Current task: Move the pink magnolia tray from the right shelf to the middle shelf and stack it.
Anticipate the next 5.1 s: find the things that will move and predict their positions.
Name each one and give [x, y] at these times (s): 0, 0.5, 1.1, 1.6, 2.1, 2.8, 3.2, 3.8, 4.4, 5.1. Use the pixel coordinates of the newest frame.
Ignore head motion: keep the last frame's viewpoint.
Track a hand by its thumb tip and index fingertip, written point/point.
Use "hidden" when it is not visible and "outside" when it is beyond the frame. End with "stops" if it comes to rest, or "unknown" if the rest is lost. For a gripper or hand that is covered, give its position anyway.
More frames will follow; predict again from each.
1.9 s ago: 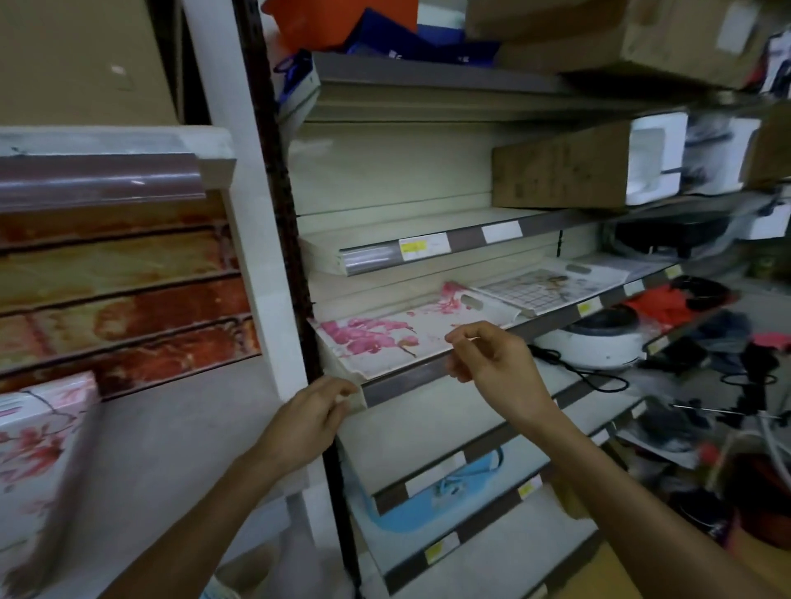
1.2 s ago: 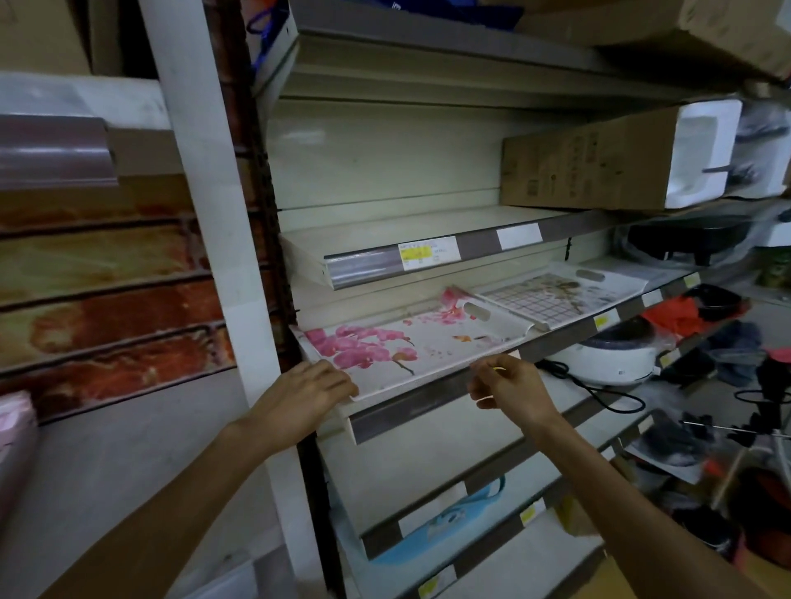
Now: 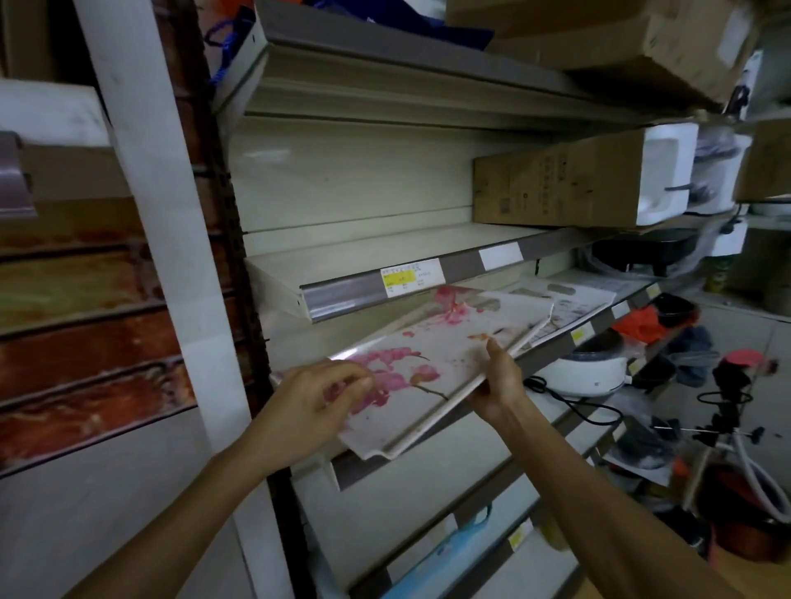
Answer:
white tray with pink magnolia flowers: [420, 362] [495, 444] [544, 566] outside outside outside outside outside outside outside
left hand: [371, 379]/[384, 387] [408, 411]/[388, 390] [429, 539]/[455, 580] outside unknown
right hand: [483, 339]/[466, 346] [619, 396]/[580, 399] [712, 496]/[644, 494] [518, 569]/[455, 553] outside outside outside outside outside outside

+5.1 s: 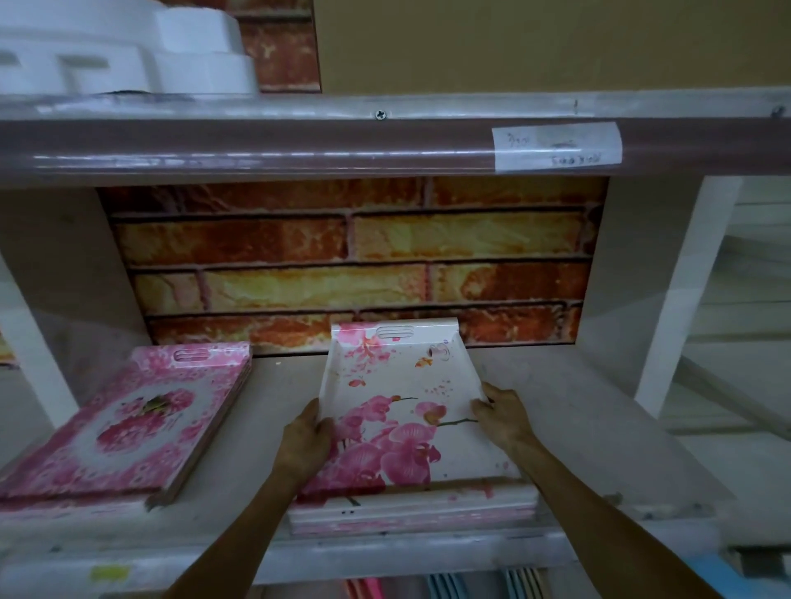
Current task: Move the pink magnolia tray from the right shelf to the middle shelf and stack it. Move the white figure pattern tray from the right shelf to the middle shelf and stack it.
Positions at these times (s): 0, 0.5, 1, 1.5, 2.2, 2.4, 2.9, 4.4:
white tray with pink magnolia flowers: [398, 411] [412, 394] stops
left hand: [325, 416]/[329, 403] [316, 391]/[326, 384] [453, 386]/[474, 385] outside outside outside outside outside
right hand: [483, 406]/[473, 390] [496, 384]/[494, 378] [660, 389]/[643, 390] outside outside outside outside outside

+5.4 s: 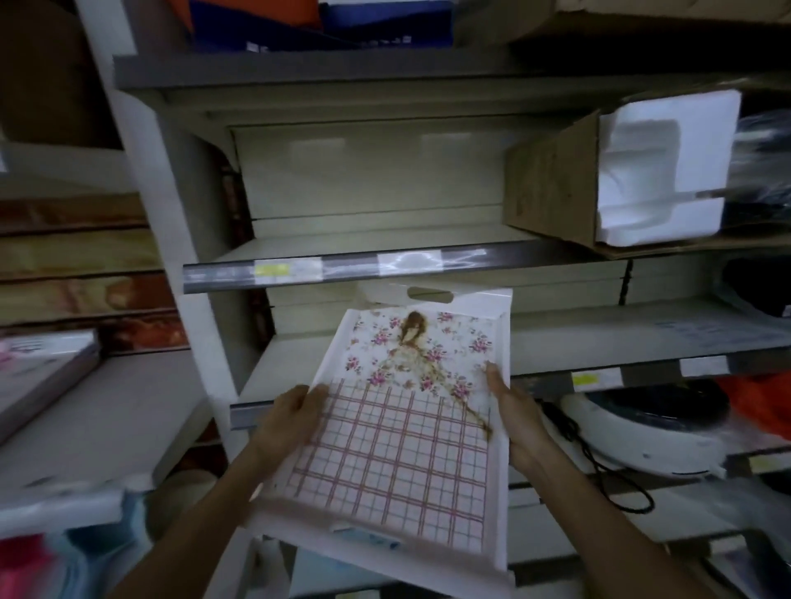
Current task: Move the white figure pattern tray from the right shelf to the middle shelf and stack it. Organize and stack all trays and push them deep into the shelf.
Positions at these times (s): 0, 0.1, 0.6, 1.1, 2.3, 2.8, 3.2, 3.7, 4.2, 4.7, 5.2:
white tray with figure and plaid pattern: [405, 420] [376, 428] [193, 524] outside outside outside outside outside outside outside outside
left hand: [322, 383]/[326, 399] [292, 398]/[301, 422] [26, 542]/[63, 563] outside outside outside outside outside outside outside outside
right hand: [489, 369]/[476, 374] [459, 374]/[444, 382] [273, 431]/[267, 435] [8, 486]/[20, 479] outside outside outside [7, 396]/[0, 412] [1, 402]/[7, 410] [7, 396]/[20, 389] outside

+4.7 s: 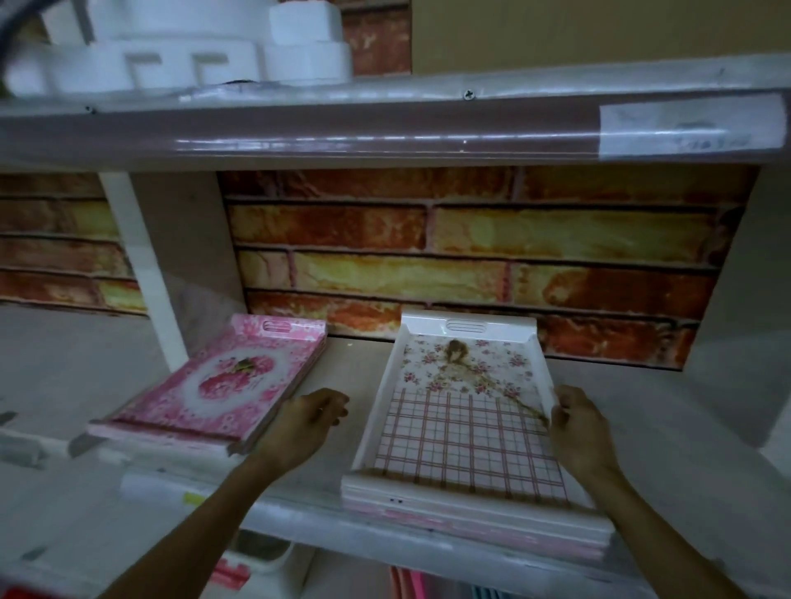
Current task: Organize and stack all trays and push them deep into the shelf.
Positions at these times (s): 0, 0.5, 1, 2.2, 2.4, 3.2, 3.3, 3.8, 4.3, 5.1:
stack of pink peony trays: [225, 380] [225, 380] [222, 380] [229, 359] [227, 359] [321, 359] [348, 361] [462, 366] [457, 385] [463, 398]
left hand: [336, 398]/[346, 400] [240, 409]/[253, 398] [192, 466]/[201, 440] [191, 395]/[203, 381] [187, 396]/[203, 379] [230, 336]/[256, 338] [261, 340]/[280, 338] [382, 356]/[395, 352] [391, 365]/[392, 380] [395, 381]/[396, 398]
right hand: [562, 409]/[554, 398] [483, 350]/[478, 345] [328, 328]/[325, 330] [264, 362]/[258, 362] [266, 364]/[259, 362] [351, 335]/[356, 339] [381, 338]/[386, 344] [521, 348]/[518, 358] [524, 369]/[517, 383] [533, 385]/[541, 402]

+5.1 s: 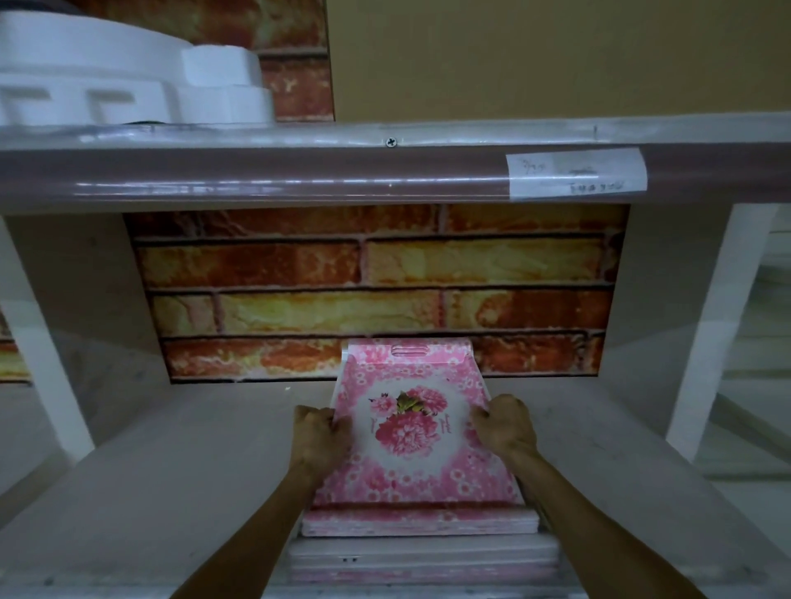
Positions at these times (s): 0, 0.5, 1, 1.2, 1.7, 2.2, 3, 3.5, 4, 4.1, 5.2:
white tray with figure and plaid pattern: [423, 546] [423, 546] [423, 546] [423, 546] [423, 546] [417, 495] outside outside hidden hidden outside
stack of pink peony trays: [412, 430] [412, 433] [411, 434] [413, 436] [412, 426] [407, 411] [359, 470] outside outside outside outside
stack of white trays with pink blossoms: [423, 572] [423, 572] [423, 572] [423, 572] [423, 572] [425, 537] outside hidden hidden hidden outside
left hand: [340, 422]/[342, 441] [346, 425]/[331, 407] [350, 431]/[352, 412] [347, 420]/[345, 406] [287, 405]/[308, 408] [343, 410]/[341, 407] [253, 471]/[253, 432] outside unknown
right hand: [476, 408]/[485, 423] [479, 415]/[493, 409] [472, 409]/[471, 409] [477, 408]/[467, 407] [506, 389]/[483, 407] [458, 386]/[450, 402] [446, 438]/[437, 399] [251, 519]/[243, 468] outside outside outside

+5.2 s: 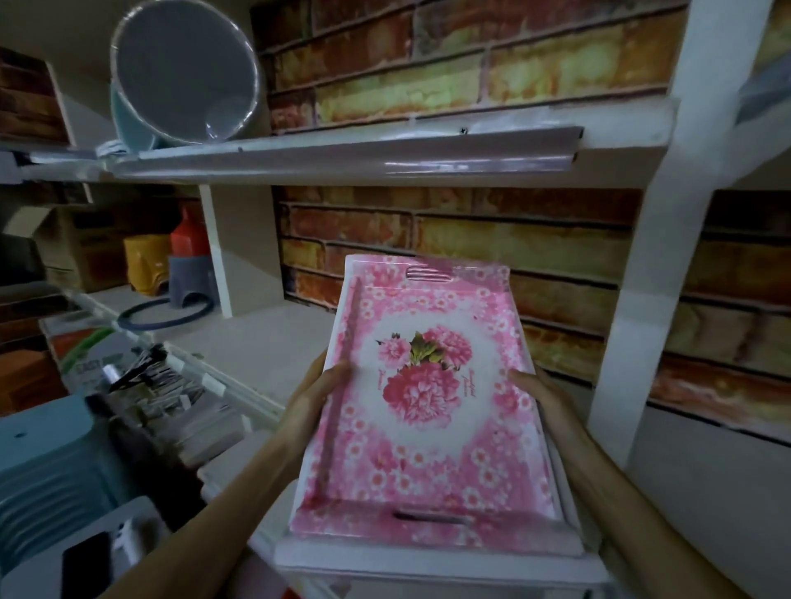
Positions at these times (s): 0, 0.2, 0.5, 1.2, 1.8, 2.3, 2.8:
white tray with figure and plaid pattern: [439, 561] [432, 515] [422, 480] [440, 484] [459, 480] [461, 479] [428, 457]
stack of pink peony trays: [428, 393] [439, 377] [449, 368] [456, 381] [450, 382] stops
stack of white trays with pink blossoms: [439, 577] [430, 527] [417, 488] hidden hidden hidden [418, 472]
left hand: [348, 374]/[352, 353] [375, 351]/[382, 338] [390, 345]/[400, 338] [414, 351]/[420, 349] [407, 350]/[418, 352] [407, 350]/[413, 352] [392, 345]/[401, 349]
right hand: [505, 380]/[496, 360] [506, 367]/[503, 352] [499, 354]/[508, 350] [505, 374]/[516, 368] [501, 376]/[516, 378] [504, 378]/[510, 375] [497, 378]/[502, 383]

